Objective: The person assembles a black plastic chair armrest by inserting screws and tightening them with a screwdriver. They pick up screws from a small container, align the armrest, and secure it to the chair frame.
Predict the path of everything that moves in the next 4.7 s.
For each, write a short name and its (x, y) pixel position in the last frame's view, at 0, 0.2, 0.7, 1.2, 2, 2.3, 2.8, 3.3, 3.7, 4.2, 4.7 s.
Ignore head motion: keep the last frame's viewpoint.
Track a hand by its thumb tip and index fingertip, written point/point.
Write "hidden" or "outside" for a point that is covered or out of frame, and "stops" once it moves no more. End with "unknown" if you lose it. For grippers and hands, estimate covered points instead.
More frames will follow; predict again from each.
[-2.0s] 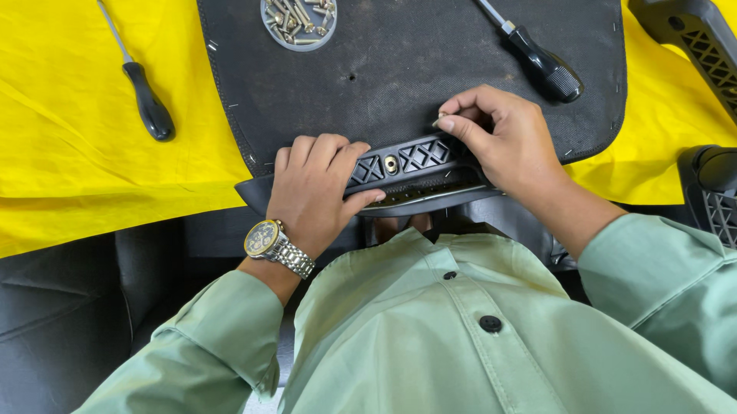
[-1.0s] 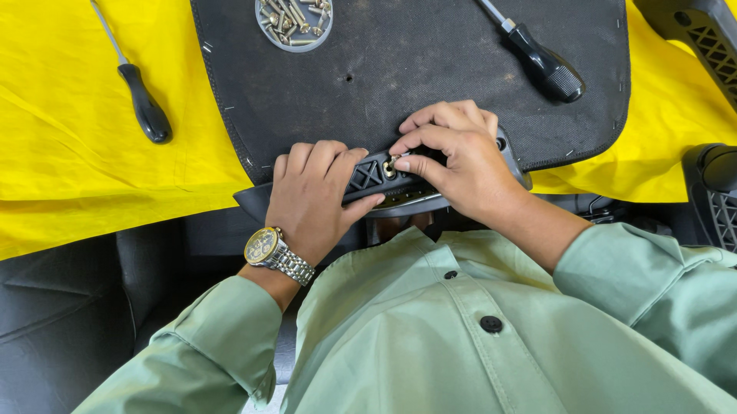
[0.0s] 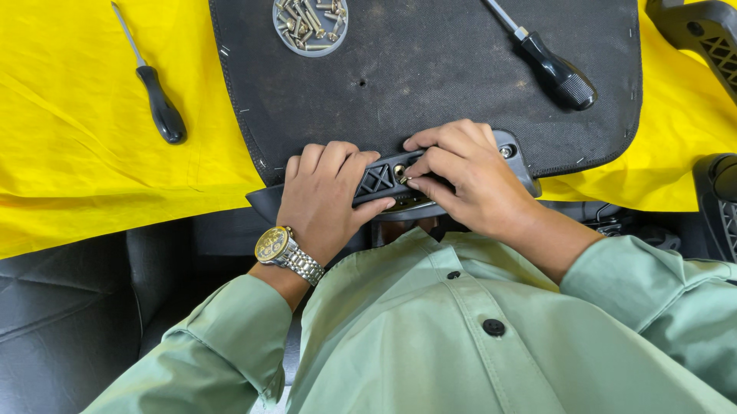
silver screw: (404, 176) (403, 173) (401, 171) (396, 165) (382, 166) (382, 166) (385, 168) (386, 162) stops
large screwdriver with ribbed black handle: (540, 55) (540, 55) (540, 55) (540, 55) (597, 32) (467, 110) (412, 135) (405, 125) (417, 140) (408, 144) (418, 141)
left hand: (388, 205)/(375, 157) (388, 203)/(375, 157) (388, 202)/(376, 156) (382, 198)/(386, 152) (390, 177)/(381, 154) (387, 181)/(380, 156) (390, 179)/(380, 159) (394, 186)/(384, 150) stops
right hand: (414, 186)/(416, 174) (415, 184)/(418, 174) (415, 189)/(409, 176) (425, 180)/(400, 169) (630, 36)/outside (491, 84)/(504, 32) (422, 146)/(407, 97) (383, 101)/(434, 51) (431, 155)/(409, 135) (424, 157)/(393, 114) (418, 163)/(399, 93)

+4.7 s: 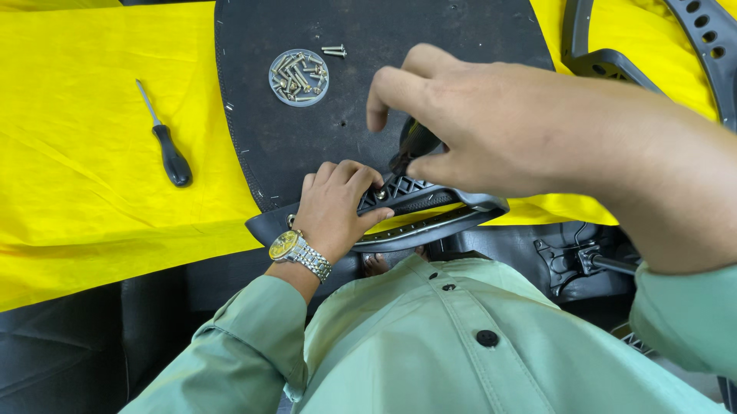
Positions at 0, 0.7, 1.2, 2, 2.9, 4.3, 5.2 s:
left hand: (389, 217)/(378, 185) (387, 198)/(379, 186) (382, 221)/(383, 177) (385, 216)/(383, 175) (390, 210)/(384, 179) stops
right hand: (410, 171)/(390, 120) (394, 171)/(386, 135) (406, 184)/(414, 145) (393, 151)/(435, 121) (429, 173)/(393, 130) (414, 184)/(405, 141) (405, 165)/(446, 134)

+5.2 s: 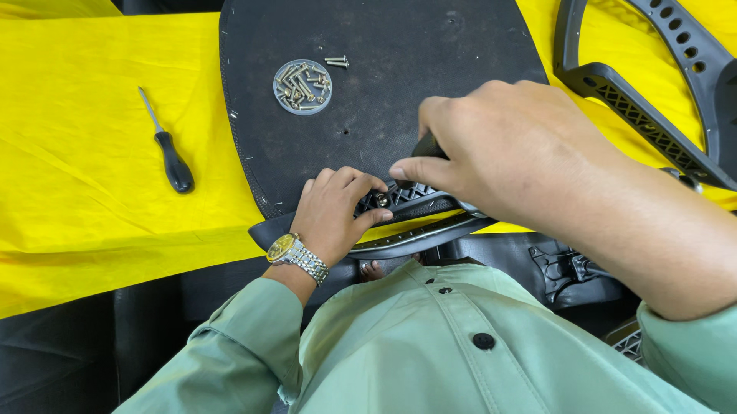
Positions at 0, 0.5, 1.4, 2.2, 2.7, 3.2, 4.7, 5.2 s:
large screwdriver with ribbed black handle: (418, 159) (410, 158) (404, 169) (404, 174) (415, 172) (397, 171) hidden (402, 182)
left hand: (390, 217)/(382, 191) (391, 218)/(381, 192) (391, 219)/(380, 197) (393, 221)/(374, 196) (391, 220)/(373, 205) stops
right hand: (411, 172)/(450, 143) (409, 164)/(436, 137) (414, 189)/(378, 152) (412, 189)/(384, 161) (432, 187)/(430, 157) (404, 191)/(389, 151) (387, 191)/(382, 165) (407, 200)/(404, 163)

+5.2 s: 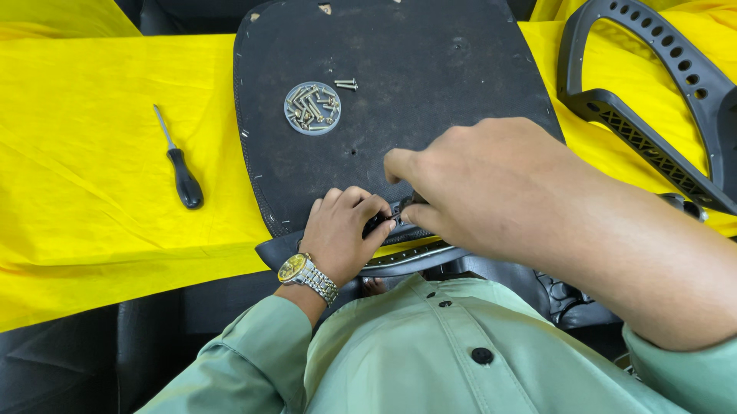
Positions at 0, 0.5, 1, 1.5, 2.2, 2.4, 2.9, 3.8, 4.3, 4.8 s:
large screwdriver with ribbed black handle: (412, 200) (415, 192) (408, 187) (415, 192) (416, 191) (419, 184) (415, 191) (409, 205) (411, 193) (414, 189)
right hand: (417, 217)/(414, 181) (427, 215)/(398, 162) (394, 212)/(404, 167) (407, 210)/(418, 179) (424, 210)/(393, 173) (406, 199)/(420, 174) (398, 181)/(428, 174) (395, 229)/(392, 195) (399, 214)/(400, 170) (398, 210)/(420, 192)

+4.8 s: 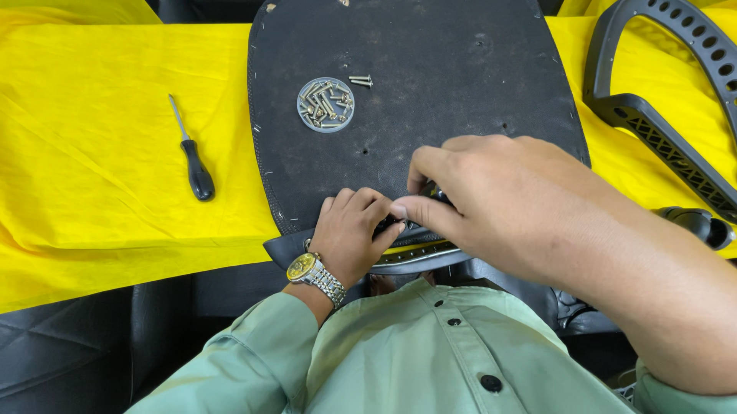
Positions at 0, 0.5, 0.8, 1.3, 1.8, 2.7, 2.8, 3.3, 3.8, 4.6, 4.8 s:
large screwdriver with ribbed black handle: (428, 193) (423, 211) (428, 201) (421, 211) (413, 213) (434, 195) (437, 205) (416, 218) (430, 205) (437, 191) (436, 199)
right hand: (411, 215)/(435, 196) (426, 233)/(407, 205) (410, 219)/(400, 179) (423, 235)/(399, 193) (405, 231)/(393, 198) (414, 216)/(452, 188) (417, 230)/(452, 192) (423, 245)/(410, 209) (426, 227)/(429, 181) (425, 214)/(449, 179) (422, 225)/(443, 186)

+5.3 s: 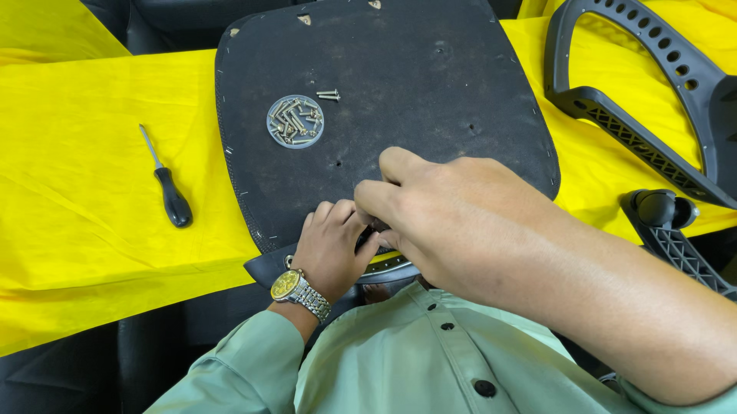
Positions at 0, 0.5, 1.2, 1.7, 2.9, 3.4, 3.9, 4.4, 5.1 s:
large screwdriver with ribbed black handle: (378, 223) (382, 197) (387, 216) (384, 216) (387, 209) (402, 198) (449, 188) (461, 144) (446, 150)
left hand: (377, 239)/(371, 223) (380, 234)/(371, 223) (378, 235)/(373, 224) (383, 235)/(375, 223) (384, 235)/(375, 225) (395, 258)/(382, 209) (390, 257)/(376, 221) (390, 258)/(376, 223) (290, 136)/(284, 125)
right hand: (390, 245)/(389, 219) (368, 214)/(390, 186) (380, 239)/(368, 198) (380, 240)/(381, 205) (385, 232)/(388, 210) (399, 225)/(416, 191) (454, 199)/(475, 170) (477, 165)/(487, 129) (469, 173)/(465, 143)

